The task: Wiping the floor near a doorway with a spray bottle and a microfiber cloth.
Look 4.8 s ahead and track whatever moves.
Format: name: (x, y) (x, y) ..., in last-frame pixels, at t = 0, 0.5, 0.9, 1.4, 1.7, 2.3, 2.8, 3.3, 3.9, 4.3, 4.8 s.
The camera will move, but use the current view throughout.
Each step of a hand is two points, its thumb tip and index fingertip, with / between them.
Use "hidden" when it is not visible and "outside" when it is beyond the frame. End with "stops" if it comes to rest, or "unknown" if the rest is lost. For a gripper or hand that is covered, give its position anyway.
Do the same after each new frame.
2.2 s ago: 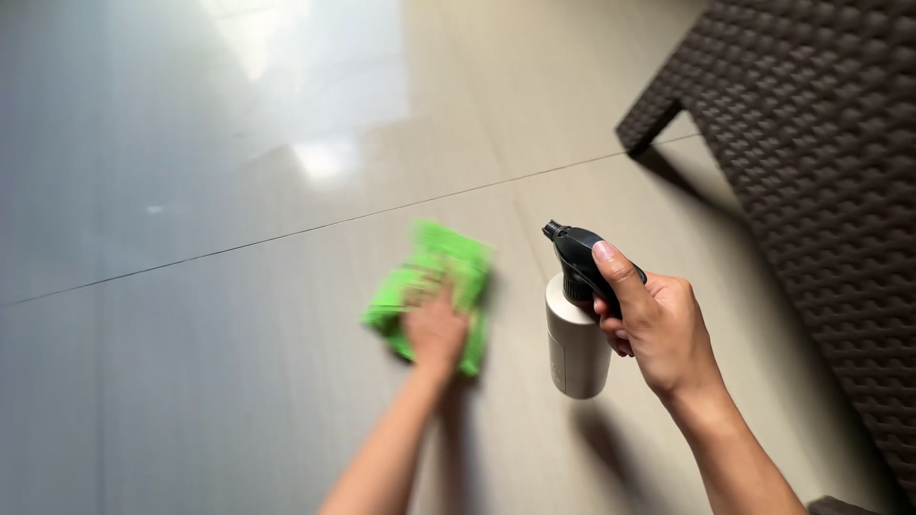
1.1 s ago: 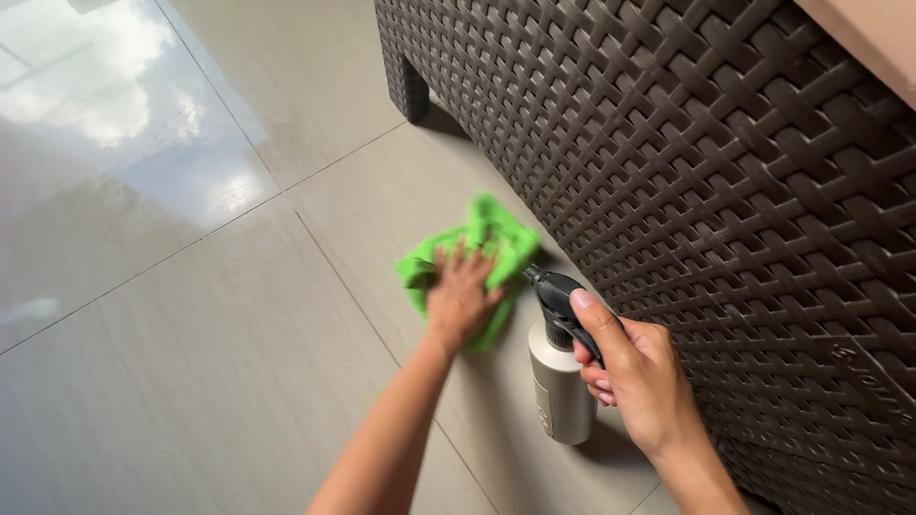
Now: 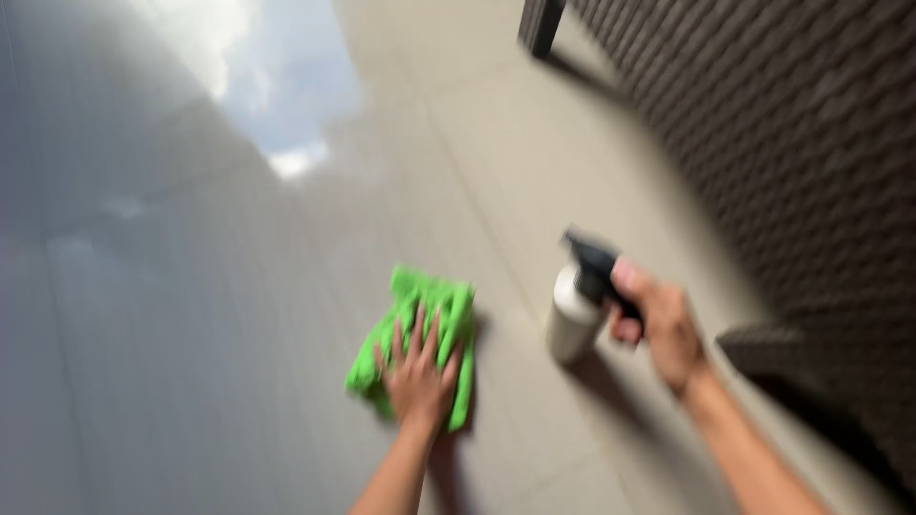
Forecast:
green microfiber cloth: (418, 343) (389, 245) (429, 244) (424, 208) (603, 306) (275, 301) (303, 353) (225, 406) (58, 410) (278, 315) (148, 324)
spray bottle with black trigger: (581, 298) (589, 299) (659, 411) (714, 404) (711, 406) (617, 440) (466, 463) outside (333, 478) (359, 412) (299, 412)
left hand: (458, 351)/(433, 316) (429, 246)/(408, 214) (471, 242)/(451, 219) (475, 201)/(446, 170) (613, 320)/(605, 265) (309, 297)/(284, 262) (339, 351)/(321, 305) (259, 396)/(236, 359) (91, 376)/(77, 361) (304, 325)/(292, 297) (180, 296)/(156, 284)
right hand: (619, 265)/(609, 312) (653, 234)/(629, 292) (674, 313)/(674, 384) (788, 340)/(750, 399) (779, 336)/(739, 390) (640, 351)/(650, 415) (471, 375)/(491, 439) (260, 449)/outside (343, 392)/(366, 454) (390, 359)/(400, 406) (322, 354)/(351, 402)

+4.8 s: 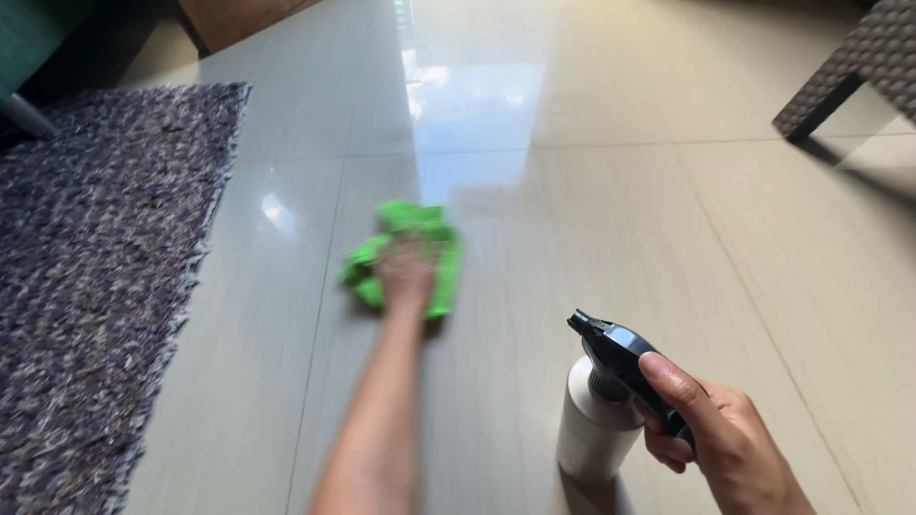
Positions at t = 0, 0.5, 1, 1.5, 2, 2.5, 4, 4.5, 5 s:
green microfiber cloth: (405, 259) (395, 258) (531, 297) (433, 412) outside outside outside outside outside
spray bottle with black trigger: (604, 398) (618, 375) (707, 332) (691, 471) outside outside outside outside outside
left hand: (440, 247)/(421, 229) (429, 251)/(407, 228) (567, 309)/(547, 265) (465, 426)/(456, 377) (185, 473)/(145, 455) outside/(324, 488) (270, 507)/(223, 471) (283, 513)/(238, 467) outside/(483, 492)
right hand: (665, 357)/(657, 412) (660, 272)/(661, 352) (723, 256)/(713, 323) (644, 343)/(665, 420) (520, 408)/outside (393, 489)/outside outside outside (419, 438)/outside

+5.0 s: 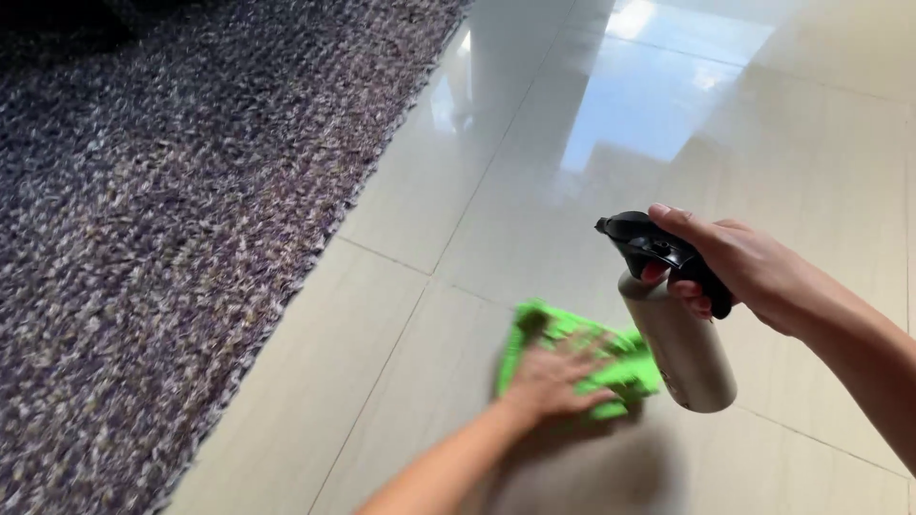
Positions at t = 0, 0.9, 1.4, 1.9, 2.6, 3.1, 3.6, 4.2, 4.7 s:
green microfiber cloth: (575, 360) (575, 328) (568, 259) (669, 267) (800, 316) (705, 341) (701, 247) (813, 300) (841, 352)
spray bottle with black trigger: (671, 312) (783, 390) (898, 477) outside outside outside outside outside outside
left hand: (592, 377)/(593, 332) (598, 351)/(602, 309) (609, 257)/(598, 222) (711, 285)/(717, 250) (832, 332)/(840, 305) (733, 360)/(730, 309) (727, 246)/(722, 222) (821, 334)/(857, 309) (871, 391)/(898, 355)
right hand: (654, 203)/(653, 281) (821, 293)/(780, 364) outside/(878, 450) outside outside outside outside outside outside

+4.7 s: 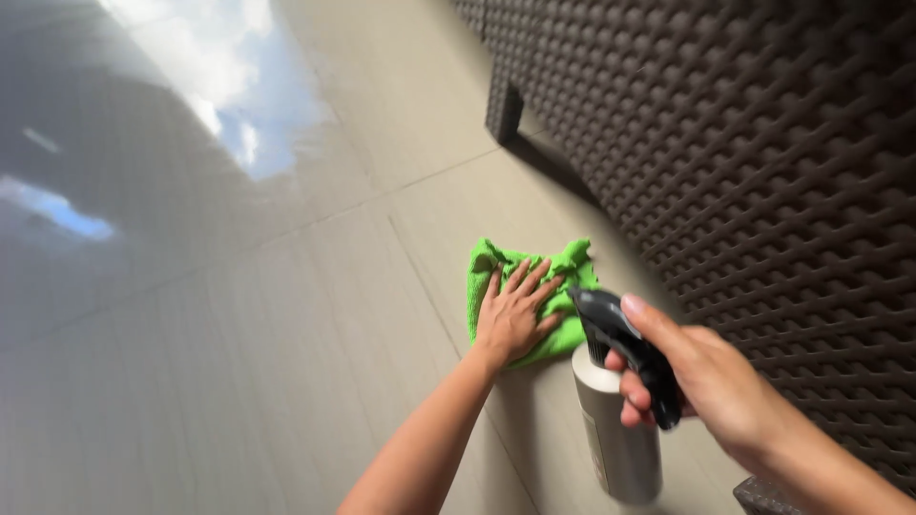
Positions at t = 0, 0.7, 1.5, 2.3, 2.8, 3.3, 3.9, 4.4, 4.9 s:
green microfiber cloth: (528, 302) (231, 393) (331, 309) outside outside (265, 429) (339, 334) (230, 366) outside
spray bottle with black trigger: (614, 393) (493, 452) (475, 443) outside outside outside (448, 446) (435, 454) outside
left hand: (562, 321)/(558, 277) (247, 376)/(225, 350) (347, 301)/(324, 276) outside outside (306, 422)/(296, 389) (377, 335)/(361, 303) (255, 355)/(235, 324) outside
right hand: (639, 308)/(623, 370) (445, 355)/(475, 421) (458, 330)/(468, 395) outside outside (251, 396)/(269, 461) (472, 329)/(470, 396) (440, 339)/(449, 408) outside

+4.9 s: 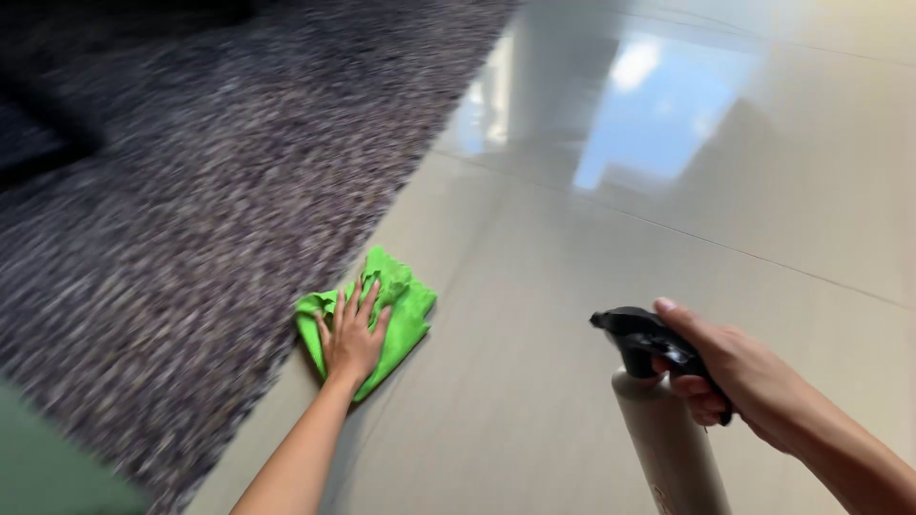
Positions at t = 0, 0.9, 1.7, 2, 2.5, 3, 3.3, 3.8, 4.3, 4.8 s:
green microfiber cloth: (368, 319) (455, 364) (426, 316) (429, 312) (411, 320) (389, 330) (405, 316) (630, 335) (802, 403) (874, 415)
spray bottle with black trigger: (658, 411) (568, 386) (582, 372) (587, 367) (588, 371) (636, 396) (778, 482) outside outside outside
left hand: (390, 311)/(375, 282) (462, 371)/(468, 335) (469, 323)/(442, 283) (457, 323)/(433, 274) (468, 326)/(413, 281) (426, 317)/(403, 287) (439, 309)/(423, 277) (672, 348)/(666, 314) (855, 432)/(854, 395) outside
right hand: (668, 299)/(666, 368) (553, 285)/(562, 346) (559, 271)/(579, 332) (565, 266)/(587, 328) (551, 270)/(572, 335) (657, 301)/(648, 367) (821, 396)/(790, 448) outside outside outside

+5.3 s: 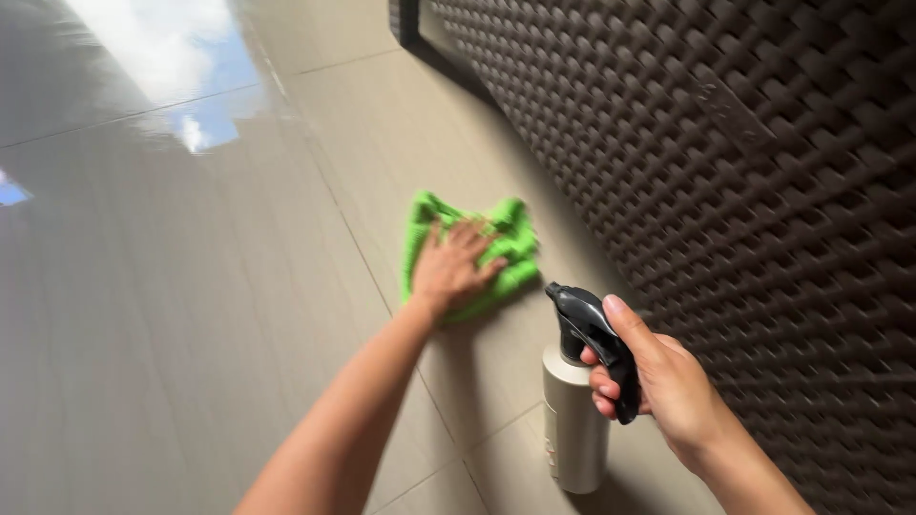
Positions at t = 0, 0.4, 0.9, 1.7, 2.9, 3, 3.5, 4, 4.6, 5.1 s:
green microfiber cloth: (469, 257) (482, 289) (450, 285) (213, 411) (243, 370) (172, 402) outside outside outside outside
spray bottle with black trigger: (577, 388) (580, 386) (543, 365) (421, 462) (351, 472) (333, 489) outside outside outside outside
left hand: (496, 260)/(488, 228) (511, 300)/(511, 267) (484, 297)/(475, 256) (259, 388)/(228, 358) (272, 364)/(242, 327) (199, 389)/(162, 356) outside outside outside outside
right hand: (611, 297)/(588, 367) (622, 289)/(596, 353) (564, 259)/(554, 326) (391, 341)/(416, 411) (341, 383)/(362, 440) (308, 396)/(338, 453) outside outside outside outside

